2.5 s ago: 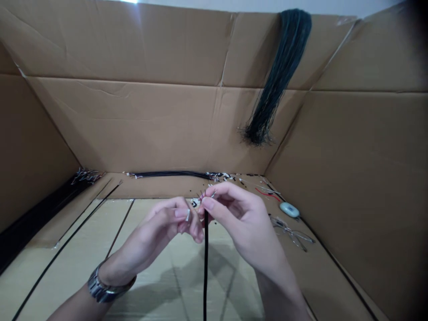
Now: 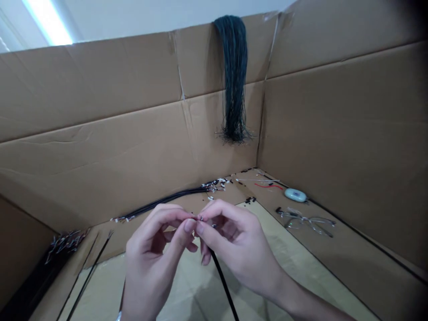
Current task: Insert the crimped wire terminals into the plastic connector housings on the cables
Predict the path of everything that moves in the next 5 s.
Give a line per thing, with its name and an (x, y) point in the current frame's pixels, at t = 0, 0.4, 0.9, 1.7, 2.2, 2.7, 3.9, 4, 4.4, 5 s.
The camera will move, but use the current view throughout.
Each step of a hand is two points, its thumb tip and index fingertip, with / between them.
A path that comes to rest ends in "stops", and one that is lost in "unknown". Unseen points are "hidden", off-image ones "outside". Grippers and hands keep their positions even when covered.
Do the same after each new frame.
small white plastic connector housing: hidden (190, 242) (193, 252) (190, 271) (190, 249) (186, 273) (187, 291) (186, 290) (188, 288) (184, 264)
black cable with colored crimped wires: (224, 284) (226, 275) (228, 290) (229, 300) outside outside outside outside outside outside
left hand: (193, 221)/(195, 223) (191, 216)/(193, 219) (190, 222)/(194, 233) (186, 234)/(191, 238) (178, 223)/(193, 235) (180, 250)/(191, 277) (187, 263)/(191, 297) (187, 263)/(192, 301) (192, 262)/(189, 300) (180, 247)/(187, 284)
right hand: (189, 231)/(196, 231) (199, 210)/(202, 220) (198, 220)/(201, 228) (194, 239)/(199, 238) (200, 234)/(203, 241) (206, 257)/(201, 269) (215, 290)/(197, 299) (213, 293)/(194, 298) (225, 300)/(191, 300) (203, 260)/(197, 266)

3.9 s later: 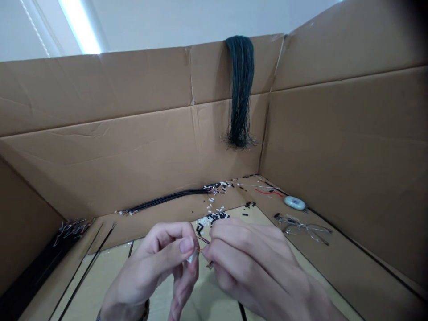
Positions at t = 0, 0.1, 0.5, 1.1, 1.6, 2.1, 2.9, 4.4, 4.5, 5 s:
small white plastic connector housing: (191, 258) (191, 257) (192, 257) (189, 238) (191, 232) (188, 231) (188, 232) (190, 231) (189, 231) (192, 238)
black cable with colored crimped wires: (242, 311) (241, 311) (241, 310) (228, 286) (226, 287) (228, 285) (234, 287) (232, 292) (232, 293) (242, 303)
left hand: (192, 235)/(194, 264) (193, 236)/(195, 267) (196, 236)/(192, 268) (187, 225)/(191, 253) (190, 222)/(199, 243) (185, 223)/(195, 244) (186, 222)/(194, 243) (187, 223)/(201, 243) (186, 221)/(199, 242) (195, 226)/(206, 249)
right hand: (215, 253)/(201, 258) (213, 255)/(198, 257) (222, 259)/(195, 261) (206, 234)/(201, 235) (208, 216)/(202, 224) (208, 206)/(205, 221) (206, 217)/(212, 221) (211, 214)/(210, 214) (211, 214)/(210, 218) (207, 239)/(211, 243)

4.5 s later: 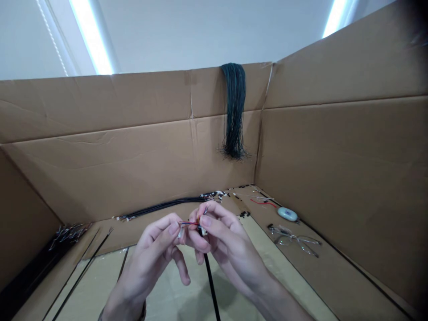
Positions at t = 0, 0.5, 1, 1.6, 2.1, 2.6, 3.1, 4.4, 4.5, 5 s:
small white plastic connector housing: (181, 232) (183, 238) (188, 239) (177, 246) (177, 251) (178, 249) (187, 242) (189, 230) stops
black cable with colored crimped wires: (211, 284) (219, 292) (224, 295) outside outside outside (231, 317) (226, 308) (227, 309) (233, 315)
left hand: (178, 224)/(188, 242) (185, 228)/(194, 248) (189, 230)/(193, 251) (179, 235)/(178, 267) (180, 237)/(174, 272) (181, 235)/(174, 270) (191, 230)/(177, 256) (189, 229)/(192, 232) stops
right hand: (198, 217)/(199, 221) (195, 238)/(197, 242) (195, 236)/(196, 249) (200, 251)/(195, 261) (188, 269)/(191, 270) (195, 258)/(188, 269) (204, 249)/(193, 255) (201, 236)/(199, 245) stops

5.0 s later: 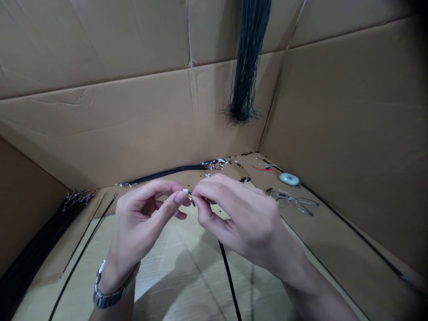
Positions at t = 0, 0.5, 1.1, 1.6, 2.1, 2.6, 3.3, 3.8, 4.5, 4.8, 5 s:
small white plastic connector housing: (185, 193) (184, 191) (182, 191) (180, 194) (182, 197) (184, 200) (182, 188) (185, 214) (186, 193) (191, 199) (179, 201)
black cable with colored crimped wires: (228, 272) (225, 273) (219, 269) (213, 268) (216, 271) (218, 272) (211, 256) (224, 259) (226, 260) (213, 240) (199, 242)
left hand: (184, 193)/(187, 194) (186, 191)/(188, 200) (183, 190)/(183, 201) (180, 194)/(179, 205) (182, 196)/(182, 207) (184, 198)/(183, 210) (179, 189)/(182, 194) (177, 207)/(185, 208) (192, 193)/(187, 195) (190, 200)/(184, 209) (181, 199)/(179, 207)
right hand: (197, 198)/(194, 207) (194, 197)/(191, 206) (194, 197)/(190, 209) (197, 202)/(196, 217) (196, 204)/(198, 218) (197, 205)/(194, 220) (189, 192)/(188, 190) (188, 207)/(193, 212) (191, 186)/(191, 200) (193, 178)/(197, 192) (187, 191)/(187, 202)

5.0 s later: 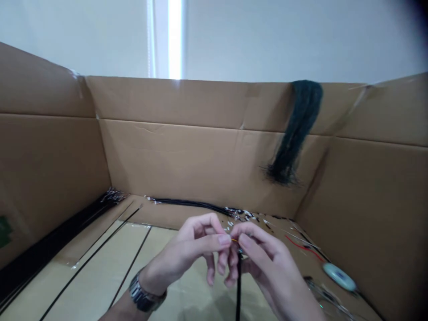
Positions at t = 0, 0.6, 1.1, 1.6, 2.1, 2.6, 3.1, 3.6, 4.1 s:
small white plastic connector housing: (228, 238) (230, 247) (230, 233) (229, 234) (232, 239) (234, 242) (228, 246) (227, 250) (226, 253)
black cable with colored crimped wires: (239, 287) (256, 301) (258, 298) (260, 302) (267, 311) (270, 317) outside outside outside
left hand: (234, 238)/(224, 244) (228, 244)/(224, 258) (232, 234)/(233, 246) (229, 232)/(230, 242) (230, 236)/(237, 248) (232, 241)/(240, 252) (228, 244)/(227, 265) (224, 244)/(223, 269) (227, 247)/(214, 270)
right hand: (236, 233)/(230, 243) (236, 233)/(237, 235) (245, 220)/(249, 228) (246, 227)/(248, 231) (240, 245)/(237, 247) (243, 248)/(241, 251) (249, 258)/(239, 248) (251, 258)/(237, 253) (263, 267)/(237, 259)

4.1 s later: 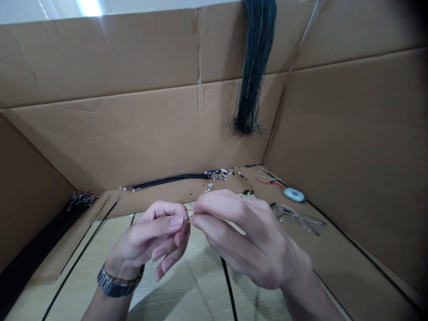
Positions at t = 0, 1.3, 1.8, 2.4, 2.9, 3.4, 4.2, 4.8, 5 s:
small white plastic connector housing: (184, 222) (183, 207) (186, 209) (184, 209) (187, 217) (191, 228) (188, 226) (191, 220) (194, 218)
black cable with colored crimped wires: (229, 285) (214, 271) (213, 269) (216, 272) (222, 275) (229, 282) (236, 294) (241, 294) (248, 293)
left hand: (183, 216)/(174, 243) (179, 204)/(179, 227) (187, 207)/(185, 228) (181, 207)/(185, 228) (182, 217)/(190, 234) (190, 224)/(194, 246) (187, 222)/(182, 249) (191, 214)/(186, 240) (194, 214)/(193, 234)
right hand: (213, 226)/(189, 226) (196, 205)/(185, 207) (192, 202)/(192, 182) (192, 196)/(200, 199) (193, 220)/(196, 222) (204, 221)/(203, 225) (206, 228)/(191, 223) (206, 218)/(196, 221) (205, 216)/(197, 219)

